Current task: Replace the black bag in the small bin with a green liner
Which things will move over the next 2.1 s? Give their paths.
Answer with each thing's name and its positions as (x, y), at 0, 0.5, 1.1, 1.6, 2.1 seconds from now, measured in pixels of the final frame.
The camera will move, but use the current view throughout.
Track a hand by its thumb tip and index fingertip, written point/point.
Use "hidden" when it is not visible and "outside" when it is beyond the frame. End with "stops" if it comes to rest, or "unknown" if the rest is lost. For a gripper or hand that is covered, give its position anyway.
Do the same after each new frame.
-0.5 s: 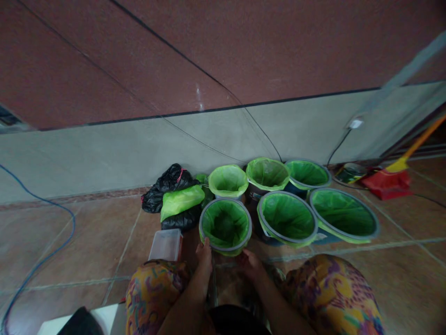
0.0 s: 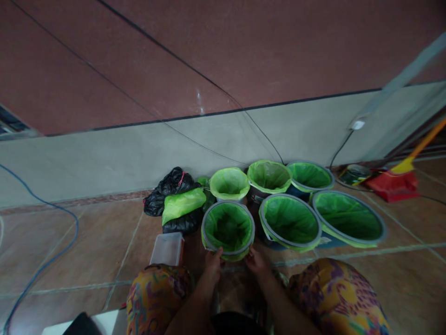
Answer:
left hand: (225, 245)/(221, 248) (219, 246)/(217, 246) (224, 247)/(222, 248) (222, 247)/(219, 248) (228, 257)/(227, 256)

